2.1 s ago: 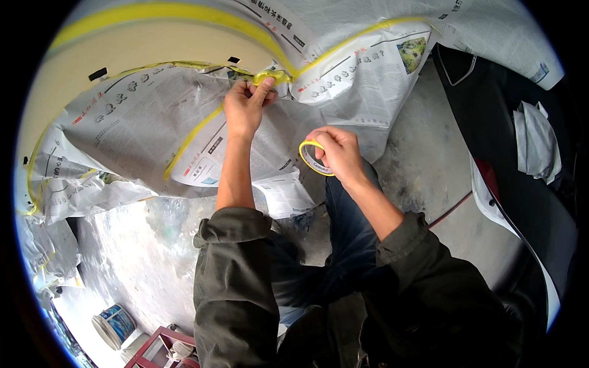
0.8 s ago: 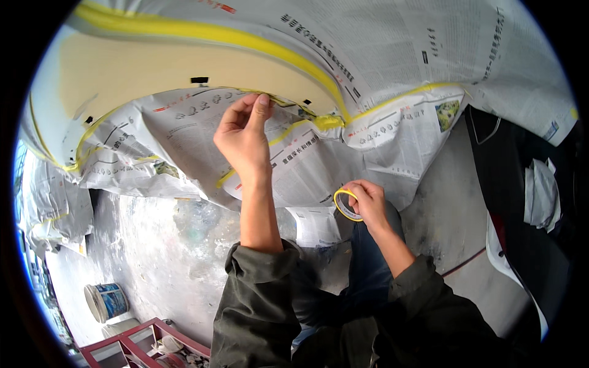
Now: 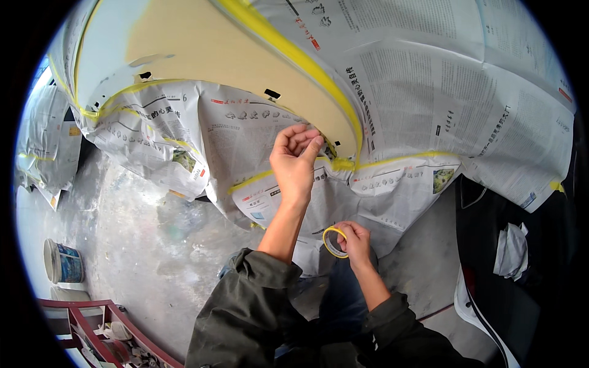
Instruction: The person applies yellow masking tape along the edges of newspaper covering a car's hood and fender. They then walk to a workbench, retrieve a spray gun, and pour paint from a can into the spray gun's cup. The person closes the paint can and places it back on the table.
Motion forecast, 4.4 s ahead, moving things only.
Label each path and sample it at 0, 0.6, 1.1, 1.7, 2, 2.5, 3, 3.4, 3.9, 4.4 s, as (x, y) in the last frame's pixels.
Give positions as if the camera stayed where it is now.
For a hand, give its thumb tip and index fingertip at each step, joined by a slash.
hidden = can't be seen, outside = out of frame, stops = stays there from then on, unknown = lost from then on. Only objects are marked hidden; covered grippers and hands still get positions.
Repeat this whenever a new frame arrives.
yellow masking tape roll: (337, 242) (334, 246) (332, 248) (335, 250) (333, 249) (310, 263) (292, 296) (117, 364) hidden hidden
left hand: (318, 137)/(311, 129) (316, 131)/(311, 131) (305, 119)/(299, 114) (266, 107)/(251, 89) (247, 107)/(233, 89) (185, 108)/(179, 95) (221, 169)/(229, 159) (130, 364)/(155, 341) unknown
right hand: (342, 225)/(335, 228) (338, 229)/(333, 232) (336, 230)/(332, 233) (339, 232)/(334, 236) (337, 231)/(332, 234) (309, 242)/(306, 248) (274, 264)/(272, 266) unknown

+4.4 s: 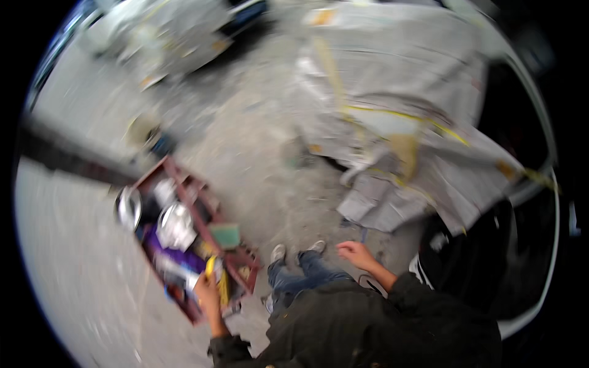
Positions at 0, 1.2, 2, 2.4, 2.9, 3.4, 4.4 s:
left hand: (215, 272)/(212, 277) (353, 269)/(369, 257) (374, 313)/(376, 305) (431, 316)/(431, 311) (436, 313)/(435, 310) (441, 309)/(441, 306) (472, 306)/(471, 305)
right hand: (340, 250)/(337, 247) (325, 344)/(327, 342) (392, 367)/(394, 363) (396, 365)/(395, 362) outside/(423, 366) outside/(424, 366) (461, 348)/(461, 346)

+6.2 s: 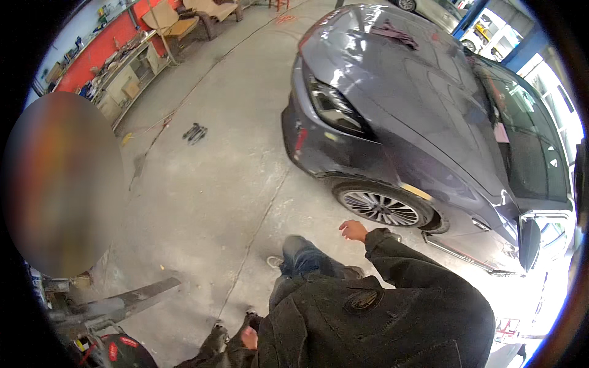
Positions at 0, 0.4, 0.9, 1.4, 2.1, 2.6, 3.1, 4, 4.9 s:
left hand: (249, 328)/(251, 331) (161, 269)/(163, 267) (181, 258)/(186, 258) (103, 250)/(108, 254) (121, 274)/(121, 273) (98, 321)/(98, 319) (98, 317)/(100, 316) (92, 353)/(92, 352) (75, 344)/(74, 343)
right hand: (343, 233)/(341, 230) (261, 189)/(261, 192) (155, 117)/(154, 119) (117, 165)/(119, 167) (74, 223)/(75, 225) (74, 250)/(76, 250) (59, 297)/(60, 298) (52, 294)/(53, 295) (54, 307)/(55, 305)

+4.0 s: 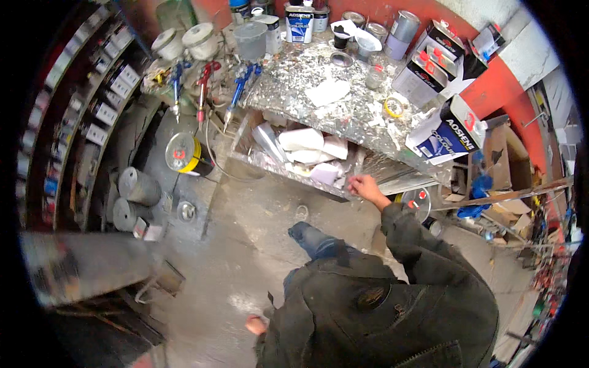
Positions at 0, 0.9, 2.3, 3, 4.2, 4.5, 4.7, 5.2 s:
red and clear plastic bag of cups: hidden hidden (314, 151) (314, 151) (307, 159) (307, 157) (304, 160) (303, 159)
stack of white cups: (301, 140) (301, 140) (296, 140) (282, 128) stops
left hand: (250, 318)/(252, 317) (228, 279)/(229, 279) (209, 264)/(210, 263) (207, 264)/(208, 263) (211, 267)/(214, 267) (214, 269)/(217, 269) (214, 270)/(217, 268) (218, 273)/(220, 273)
right hand: (351, 183)/(347, 184) (302, 180)/(307, 178) (287, 151)/(292, 143) (333, 159)/(335, 156) (325, 159)/(329, 156) (328, 157)/(326, 155) (324, 155)/(324, 153) (316, 160)/(317, 157)

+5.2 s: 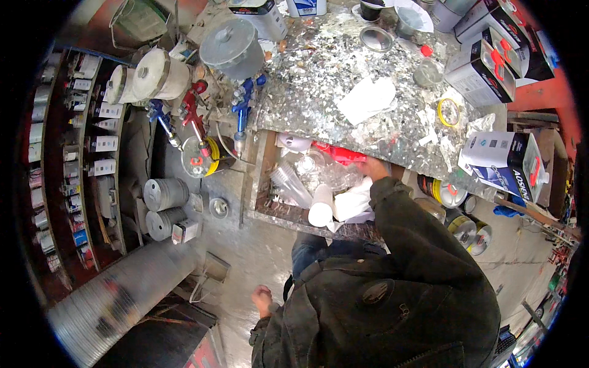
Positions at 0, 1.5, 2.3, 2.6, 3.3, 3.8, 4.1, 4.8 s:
red and clear plastic bag of cups: (339, 160) (358, 157) (353, 174) (356, 169) (338, 180) (341, 190) (352, 191) (352, 187)
left hand: (264, 290)/(266, 290) (268, 273)/(272, 272) (338, 196)/(336, 201) (352, 178)/(349, 189) (315, 205)/(301, 198) (326, 224)/(318, 215) (329, 218)/(328, 221) (327, 217)/(326, 220)
right hand: (354, 157)/(355, 152) (351, 161)/(351, 164) (355, 191)/(353, 190) (355, 188)/(353, 183) (367, 196)/(362, 197) (350, 209)/(347, 205) (338, 217)/(338, 217) (359, 223)/(353, 214)

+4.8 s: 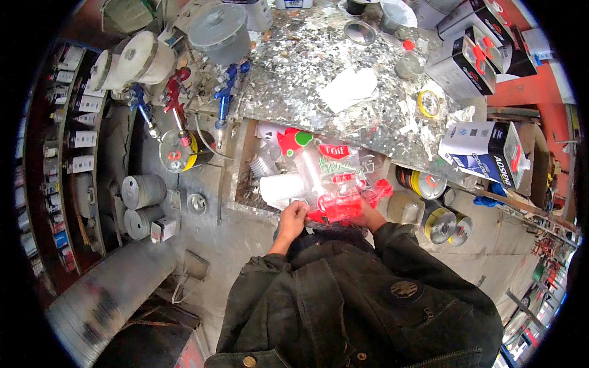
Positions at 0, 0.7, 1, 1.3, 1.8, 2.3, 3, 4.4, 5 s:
wooden workbench drawer: (306, 178) (306, 178) (306, 178) (306, 178) (306, 178) (306, 178) (306, 178) (310, 162) (294, 161)
red and clear plastic bag of cups: (331, 177) (325, 173) (331, 171) (333, 174) (334, 172) (337, 174) (337, 174) (330, 159) (336, 149)
left hand: (307, 208)/(307, 211) (297, 206)/(296, 208) (312, 191)/(305, 186) (325, 197)/(314, 193) (334, 196)/(330, 188) (335, 189)/(331, 182) (326, 168)/(319, 166) (260, 237)/(260, 232) (244, 246)/(243, 240)
right hand: (340, 213)/(333, 204) (340, 187)/(333, 187) (338, 191)/(331, 186) (344, 201)/(344, 183) (340, 197)/(345, 185) (344, 195)/(343, 188) (360, 196)/(364, 199) (344, 167)/(351, 157) (347, 158)/(354, 146)

